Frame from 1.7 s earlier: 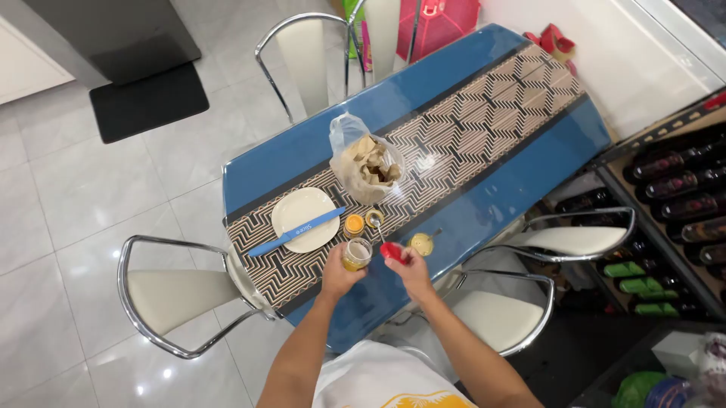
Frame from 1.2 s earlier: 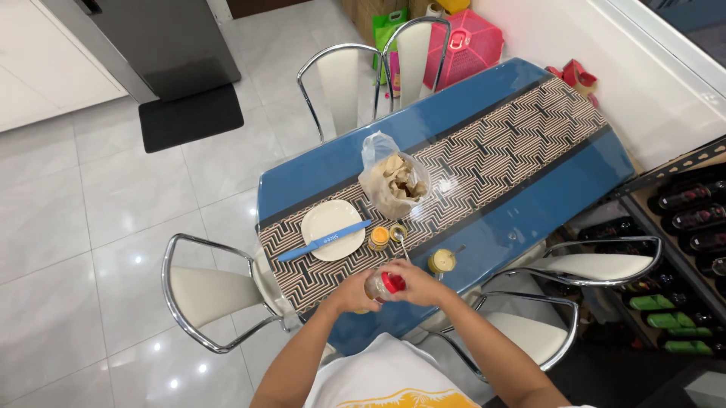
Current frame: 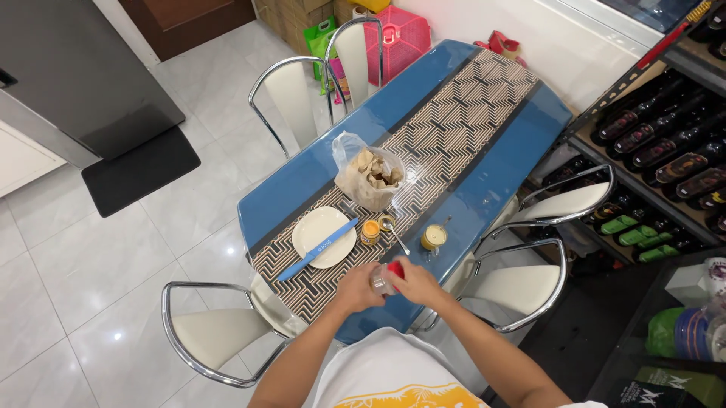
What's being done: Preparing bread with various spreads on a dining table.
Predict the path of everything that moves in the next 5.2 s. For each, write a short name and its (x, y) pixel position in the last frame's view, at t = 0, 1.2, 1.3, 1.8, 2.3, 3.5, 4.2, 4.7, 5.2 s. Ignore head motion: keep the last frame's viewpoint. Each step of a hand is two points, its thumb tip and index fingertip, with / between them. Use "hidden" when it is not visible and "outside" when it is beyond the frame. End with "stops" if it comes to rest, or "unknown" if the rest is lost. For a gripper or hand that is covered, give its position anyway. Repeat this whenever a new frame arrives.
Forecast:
clear jar of yellow-brown spread: (381, 280) (389, 281) (390, 267) (440, 192) stops
red jar lid: (396, 271) (402, 268) (404, 256) (449, 182) stops
left hand: (383, 302)/(376, 264) (392, 303)/(384, 264) (395, 286)/(385, 247) (371, 244)/(359, 222) (327, 254)/(319, 237) (375, 183)/(367, 181) (376, 189)/(373, 164) stops
right hand: (387, 273)/(396, 261) (393, 269)/(399, 260) (394, 258)/(402, 241) (441, 188)/(450, 168) (440, 189)/(451, 159) (388, 194)/(389, 170) (390, 185)/(391, 177) (381, 196)/(377, 188) (381, 193)/(378, 184)

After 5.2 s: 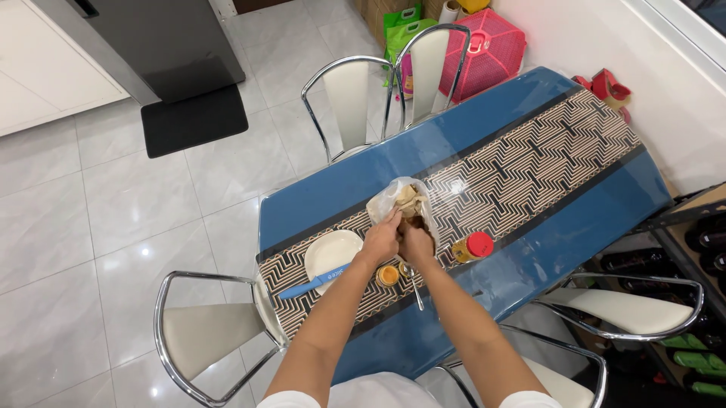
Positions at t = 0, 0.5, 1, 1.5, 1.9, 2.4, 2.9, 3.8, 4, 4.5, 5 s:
long blue knife: (321, 280) (321, 280) (325, 276) (327, 288) (312, 312) (291, 324) (311, 308) (350, 297) (347, 293) (348, 298) (341, 312)
golden bread roll: hidden (413, 222) (367, 260) (351, 296) (336, 290) (316, 285) (301, 279) (306, 282) (309, 285) (312, 288) (318, 291)
round white plate: (336, 260) (336, 260) (336, 260) (337, 272) (328, 291) (335, 291) stops
left hand: (390, 240)/(399, 210) (326, 248)/(317, 231) (313, 265)/(307, 254) (308, 279)/(305, 267) (299, 302)/(296, 287) (314, 306)/(315, 270) (304, 294)/(297, 260) (312, 294)/(301, 271) (314, 296)/(303, 271) (316, 302)/(308, 275) (323, 309)/(315, 276)
right hand: (400, 239)/(401, 227) (419, 228)/(422, 218) (372, 265)/(375, 253) (353, 298)/(360, 290) (336, 291)/(347, 283) (317, 291)/(327, 279) (291, 319)/(303, 306) (348, 317)/(364, 299) (346, 313)/(359, 299) (345, 319)/(360, 303) (348, 339)/(355, 314)

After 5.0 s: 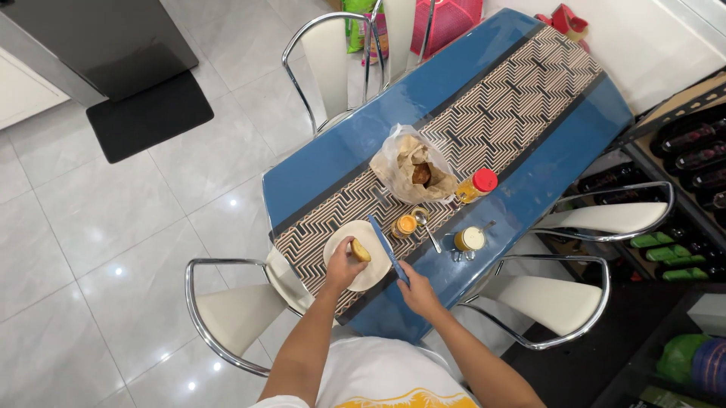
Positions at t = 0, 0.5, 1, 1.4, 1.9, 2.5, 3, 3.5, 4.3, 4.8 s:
long blue knife: (392, 257) (400, 267) (403, 269) (404, 270) (401, 269) (404, 275) (405, 276) (401, 274) (394, 268) (402, 273)
right hand: (400, 283)/(400, 260) (414, 293)/(406, 267) (418, 295)/(409, 270) (420, 297)/(408, 272) (418, 296)/(407, 272) (425, 304)/(413, 278) (424, 305)/(412, 279) (420, 301)/(409, 276) (410, 294)/(398, 270) (421, 301)/(414, 277)

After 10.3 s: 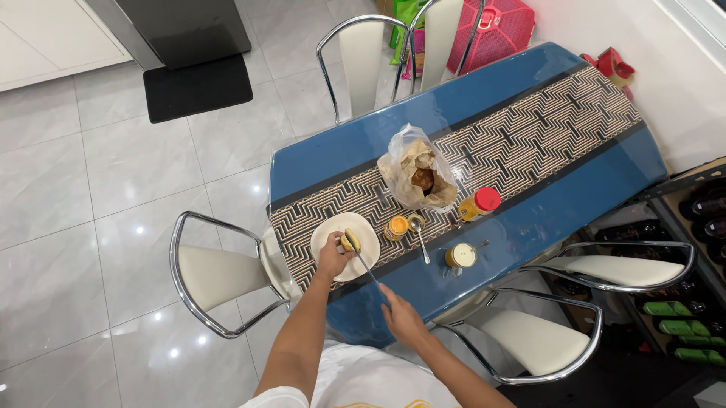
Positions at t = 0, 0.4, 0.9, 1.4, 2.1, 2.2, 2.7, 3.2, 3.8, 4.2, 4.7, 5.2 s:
long blue knife: (369, 271) (368, 271) (368, 271) (379, 277) (372, 271) (372, 271) (371, 272) (380, 266) (382, 263) (387, 270) (392, 273) (399, 265)
golden bread roll: (351, 241) (349, 240) (352, 239) (358, 241) (356, 240) (356, 240) (357, 240) (352, 231) (351, 228) (344, 218) stops
left hand: (355, 254)/(342, 235) (354, 253)/(340, 235) (354, 252)/(341, 234) (353, 253)/(341, 234) (354, 253)/(341, 236) (354, 253)/(341, 236) (353, 254)/(342, 236) (343, 241)/(334, 223) (342, 235)/(331, 226) (333, 226)/(323, 217) (391, 203)/(388, 198) (421, 168)/(423, 160)
right hand: (382, 306)/(381, 283) (384, 308)/(382, 285) (382, 306)/(381, 284) (396, 314)/(395, 292) (388, 305)/(387, 283) (386, 305)/(386, 283) (385, 306)/(385, 285) (393, 301)/(393, 280) (393, 298)/(394, 276) (406, 303)/(406, 283) (411, 292)/(413, 279) (416, 276)/(416, 266)

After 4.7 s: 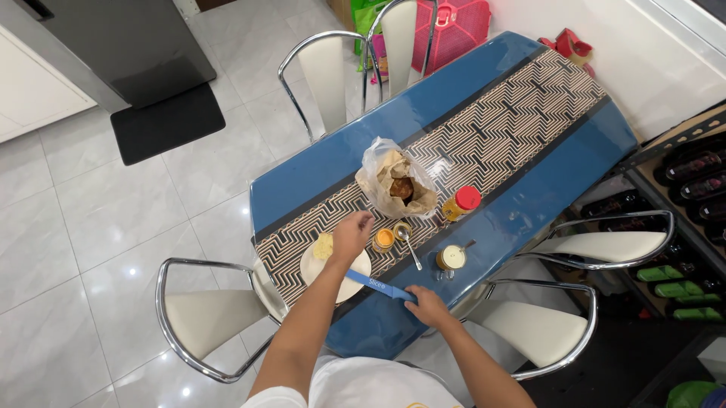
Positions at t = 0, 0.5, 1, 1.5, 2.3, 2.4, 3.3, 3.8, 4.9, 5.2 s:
long blue knife: (383, 288) (390, 278) (388, 272) (388, 272) (388, 272) (388, 272) (388, 272) (388, 272) hidden hidden
golden bread roll: (402, 188) (402, 188) (402, 188) hidden hidden hidden (398, 181) (403, 171) (336, 257) (340, 264)
brown paper bag in clear plastic bag: (396, 181) (399, 173) (395, 168) (394, 161) (392, 162) (389, 162) (387, 167) (388, 167) (397, 173) (397, 173)
left hand: (371, 219)/(368, 215) (396, 180)/(397, 171) (385, 192)/(389, 170) (387, 191)/(392, 167) (388, 193)/(394, 167) (389, 193)/(393, 167) (387, 193)/(390, 167) (381, 192)/(388, 173) (329, 254)/(318, 250) (330, 260)/(329, 254)
right hand: (406, 303)/(406, 290) (409, 287)/(407, 276) (408, 190)/(404, 184) (397, 203)/(396, 196) (397, 199)/(398, 194) (397, 197)/(398, 190) (394, 198)/(393, 191) (407, 180)/(412, 169) (349, 262)/(351, 244) (348, 272)/(344, 258)

